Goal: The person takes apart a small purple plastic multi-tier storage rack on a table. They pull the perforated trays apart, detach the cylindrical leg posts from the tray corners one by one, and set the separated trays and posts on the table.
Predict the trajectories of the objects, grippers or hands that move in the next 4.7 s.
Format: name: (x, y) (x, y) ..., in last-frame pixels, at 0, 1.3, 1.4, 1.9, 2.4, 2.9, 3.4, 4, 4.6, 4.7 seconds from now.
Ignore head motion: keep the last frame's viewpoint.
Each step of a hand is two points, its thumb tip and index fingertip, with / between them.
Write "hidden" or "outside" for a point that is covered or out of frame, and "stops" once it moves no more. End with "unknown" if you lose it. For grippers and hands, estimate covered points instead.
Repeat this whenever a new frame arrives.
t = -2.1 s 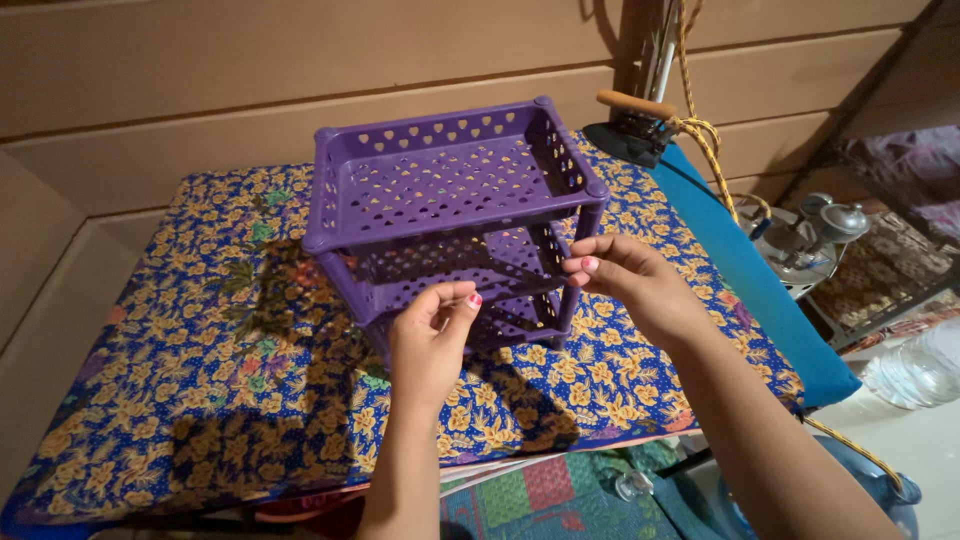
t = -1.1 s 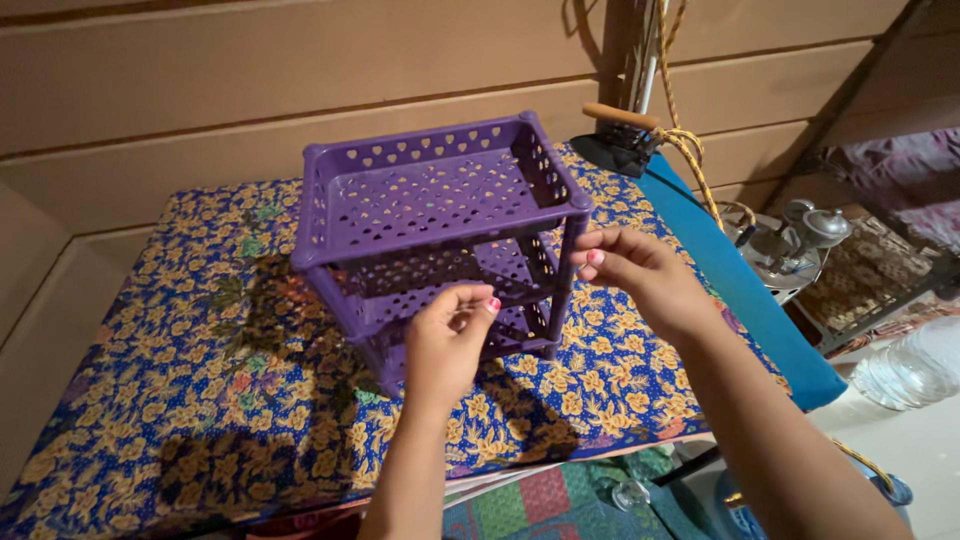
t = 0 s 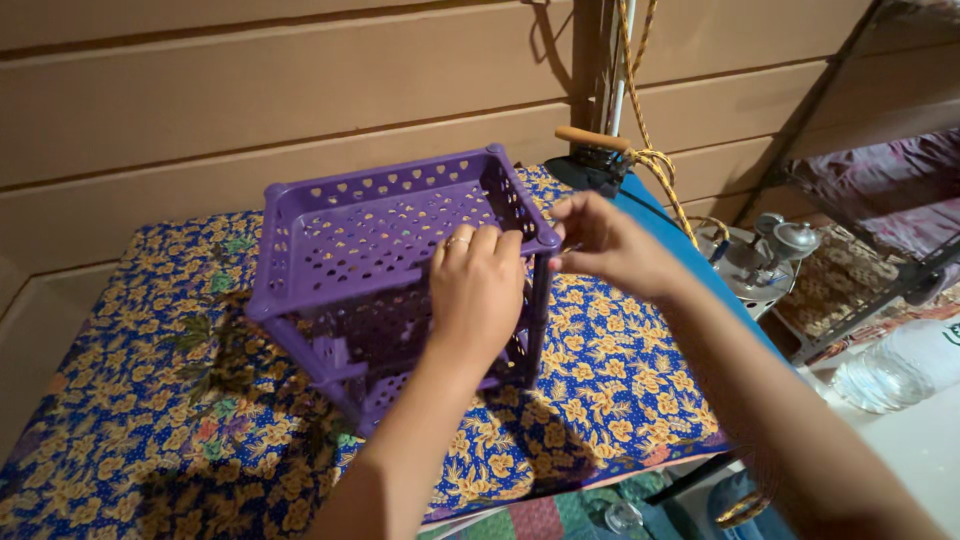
purple perforated tray: (393, 233) (386, 237) (385, 237) (393, 232) (399, 240) (397, 211) (357, 235) (378, 224) (381, 213) (423, 224)
purple two-tier rack with posts: (402, 337) (394, 327) (392, 326) (381, 331) (392, 331) (418, 306) (390, 336) (390, 333) (439, 334) (430, 328)
small purple corner cap: (547, 239) (544, 237) (545, 238) (548, 228) (550, 237) (459, 285) (379, 323) (383, 319) (447, 290) (457, 285)
small purple corner cap: (495, 150) (493, 152) (492, 151) (492, 149) (493, 153) (525, 179) (509, 208) (522, 209) (527, 210) (529, 207)
small purple corner cap: (274, 192) (268, 198) (269, 198) (269, 197) (271, 201) (340, 137) (335, 134) (363, 133) stops
small purple corner cap: (258, 309) (246, 327) (246, 327) (255, 322) (259, 329) (236, 215) (215, 212) (241, 193) stops
left hand: (518, 254)/(515, 242) (529, 255)/(520, 243) (531, 256)/(520, 244) (490, 266)/(469, 252) (530, 243)/(494, 260) (399, 228)/(380, 249) (484, 231)/(473, 229) (504, 227)/(491, 236) (468, 214)/(438, 221) (406, 194)/(384, 193)
right hand: (556, 264)/(553, 222) (540, 266)/(538, 245) (541, 269)/(539, 245) (570, 240)/(556, 219) (504, 176)/(490, 156) (524, 210)/(502, 192) (503, 227)/(490, 223) (513, 225)/(503, 215) (521, 228)/(512, 213) (519, 224)/(512, 213)

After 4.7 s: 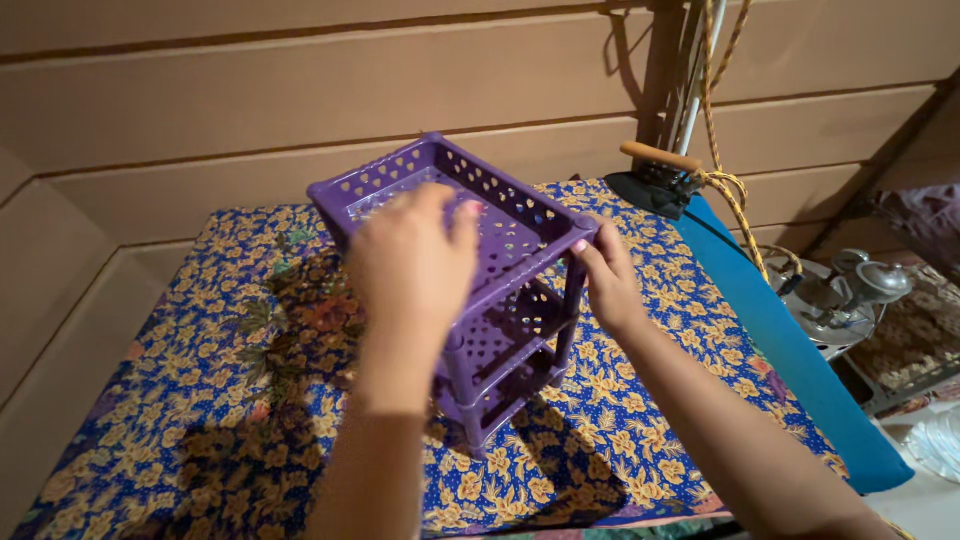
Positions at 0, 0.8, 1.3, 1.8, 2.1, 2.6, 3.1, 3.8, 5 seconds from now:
purple perforated tray: (480, 233) (497, 205) (543, 200) (553, 204) (558, 205) (553, 203) (553, 203) (560, 237) (554, 257)
purple two-tier rack with posts: (483, 342) (477, 307) (525, 308) (527, 329) (530, 329) (526, 328) (521, 325) (556, 335) (551, 353)
small purple corner cap: (508, 298) (580, 272) (690, 231) (709, 230) (713, 232) (707, 226) (707, 224) (752, 241) hidden
small purple corner cap: (590, 224) (628, 178) (638, 144) (628, 142) (629, 143) (619, 142) (615, 142) (648, 148) (649, 153)
small purple corner cap: (434, 138) (434, 131) (430, 149) (424, 165) (425, 165) (421, 164) (420, 166) (443, 181) (444, 183)
small purple corner cap: (317, 191) (351, 199) (413, 246) (436, 267) (439, 268) (443, 259) (449, 260) (480, 287) (482, 320)
left hand: (471, 204)/(450, 201) (372, 231)/(372, 221) (431, 255)/(425, 250) (454, 277)/(433, 254) (456, 271)/(445, 252) (460, 266)/(437, 243) (418, 227)/(418, 215) (448, 187)/(457, 169) (431, 197)/(459, 196)
right hand: (577, 241)/(571, 228) (642, 202)/(645, 188) (733, 193)/(731, 187) (480, 278)/(456, 248) (464, 277)/(447, 254) (474, 264)/(455, 247) (481, 284)/(469, 247) (484, 203)/(462, 172) (460, 197)/(435, 175)

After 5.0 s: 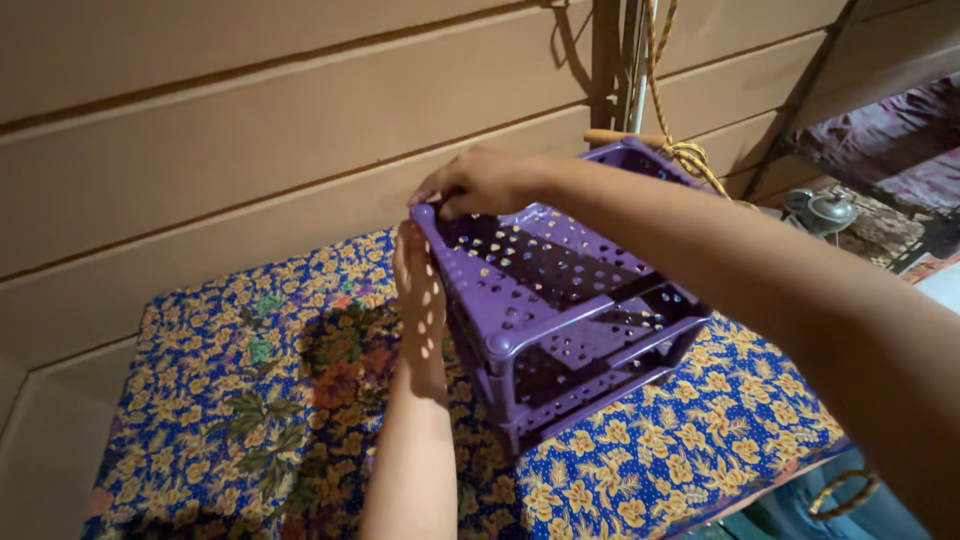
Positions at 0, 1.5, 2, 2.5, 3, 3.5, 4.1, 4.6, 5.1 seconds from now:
purple perforated tray: (555, 262) (542, 229) (532, 222) (531, 230) (506, 232) (520, 223) (513, 216) (472, 247) (459, 262)
purple two-tier rack with posts: (578, 360) (570, 349) (564, 343) (556, 346) (542, 347) (546, 335) (558, 364) stops
small purple corner cap: hidden (726, 213) (714, 202) (711, 226) (687, 225) (699, 222) (703, 243) (671, 296) (651, 303)
small purple corner cap: (630, 139) (615, 140) (607, 136) (609, 146) (596, 142) (610, 141) (622, 113) (617, 116) (591, 139)
small purple corner cap: (422, 212) (394, 205) (388, 200) (385, 202) (366, 205) (381, 194) (364, 166) (291, 141) (285, 162)
small purple corner cap: (498, 345) (438, 318) (418, 301) (410, 311) (370, 313) (374, 297) (362, 316) (333, 392) (356, 416)
left hand: (411, 229)/(437, 221) (462, 337)/(451, 326) (445, 331)/(429, 318) (438, 341)/(425, 327) (401, 341)/(400, 336) (406, 322)/(399, 314) (374, 346)/(377, 306) (338, 376)/(319, 343) (372, 406)/(338, 375)
right hand: (446, 222)/(411, 205) (698, 227)/(687, 219) (712, 207)/(673, 194) (605, 146)/(583, 145) (594, 143)/(577, 146) (611, 151)/(588, 147) (624, 129)/(601, 125) (643, 148)/(603, 127) (638, 303)/(634, 281)

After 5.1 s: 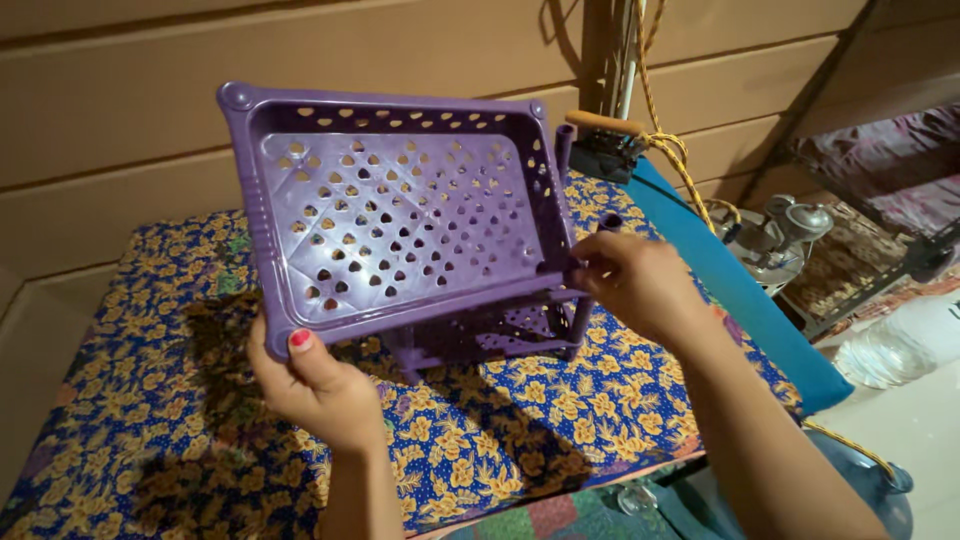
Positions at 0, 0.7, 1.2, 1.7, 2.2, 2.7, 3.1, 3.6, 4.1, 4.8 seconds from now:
purple perforated tray: (402, 214) (435, 208) (434, 193) (409, 196) (423, 205) (348, 188) (477, 320) (467, 332) (468, 342) (480, 339)
small purple corner cap: (579, 274) (559, 277) (557, 294) (556, 310) (552, 300) (507, 261) hidden hidden hidden hidden
small purple corner cap: (537, 110) (549, 147) (546, 180) (543, 206) (570, 234) (497, 232) (586, 369) (568, 364) (565, 368) (583, 358)
small purple corner cap: (235, 96) (330, 50) (399, 70) (357, 63) (392, 62) (457, 152) (492, 200) (481, 216) (478, 232) (482, 227)
small purple corner cap: (285, 341) (341, 318) (334, 119) (264, 174) (273, 171) (180, 119) (380, 256) (380, 291) (380, 333) (393, 333)
left hand: (295, 330)/(274, 303) (410, 320)/(304, 293) (507, 287)/(446, 273) (479, 297)/(433, 281) (456, 311)/(434, 294) (402, 313)/(351, 284) (481, 424)/(443, 389) (491, 436)/(453, 403) (478, 399)/(431, 382) (467, 374)/(430, 373)
right hand: (579, 278)/(578, 257) (558, 296)/(563, 272) (544, 316)/(529, 297) (560, 312)/(554, 298) (556, 313)/(556, 287) (506, 270)/(504, 248) (584, 333)/(586, 320) (578, 373)/(574, 357) (559, 379)/(564, 361) (601, 368)/(596, 349)

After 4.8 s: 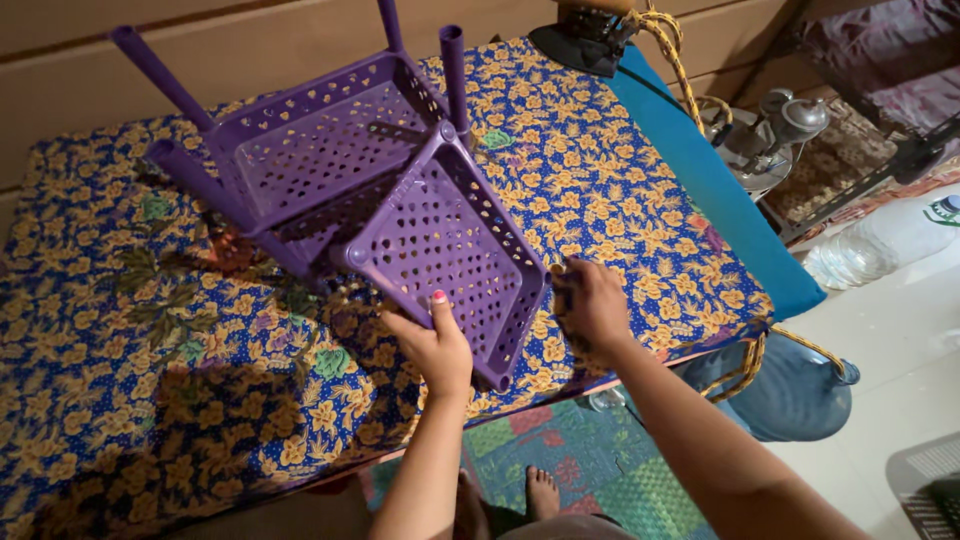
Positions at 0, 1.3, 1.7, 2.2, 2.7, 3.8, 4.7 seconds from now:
purple perforated tray: (450, 258) (472, 238) (478, 230) (469, 267) (481, 281) (482, 271) (467, 249)
small purple corner cap: (447, 132) (518, 129) (526, 132) (508, 150) (513, 161) (580, 266) hidden
small purple corner cap: (355, 255) (435, 271) (456, 273) (449, 321) (492, 337) (482, 334) (484, 305)
left hand: (438, 295)/(399, 295) (463, 312)/(431, 272) (472, 313)/(436, 276) (472, 195)/(451, 144) (522, 209)/(507, 142) (475, 181)/(444, 134) (427, 217)/(439, 195)
right hand: (577, 282)/(573, 263) (520, 144)/(519, 117) (528, 145)/(528, 116) (515, 162)/(522, 143) (528, 166)/(520, 152) (580, 273)/(586, 259) (491, 318)/(486, 284)

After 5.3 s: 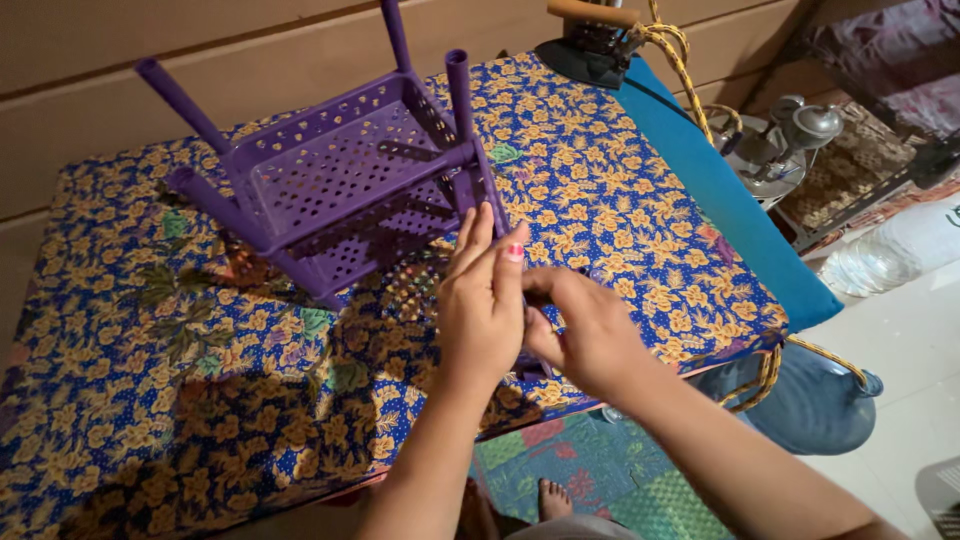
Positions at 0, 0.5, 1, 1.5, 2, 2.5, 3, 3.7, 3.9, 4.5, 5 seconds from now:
purple perforated tray: (487, 247) (504, 247) (494, 266) (489, 255) (623, 214) (614, 184) (605, 179) stops
left hand: (507, 247)/(521, 227) (517, 248)/(524, 223) (498, 281)/(489, 230) (424, 273)/(415, 216) (543, 219)/(499, 197) (575, 240)/(562, 219) (558, 282)/(559, 279) (564, 283)/(561, 289) (556, 262)/(558, 261) (540, 262)/(542, 261) (450, 222)/(452, 216)
right hand: (525, 317)/(524, 281) (543, 308)/(531, 279) (606, 294)/(604, 272) (609, 268)/(602, 267) (698, 256)/(689, 262) (649, 225)/(659, 232) (608, 274)/(624, 282) (572, 298)/(580, 291) (591, 245)/(601, 236) (597, 234)/(600, 228) (490, 180)/(494, 147)

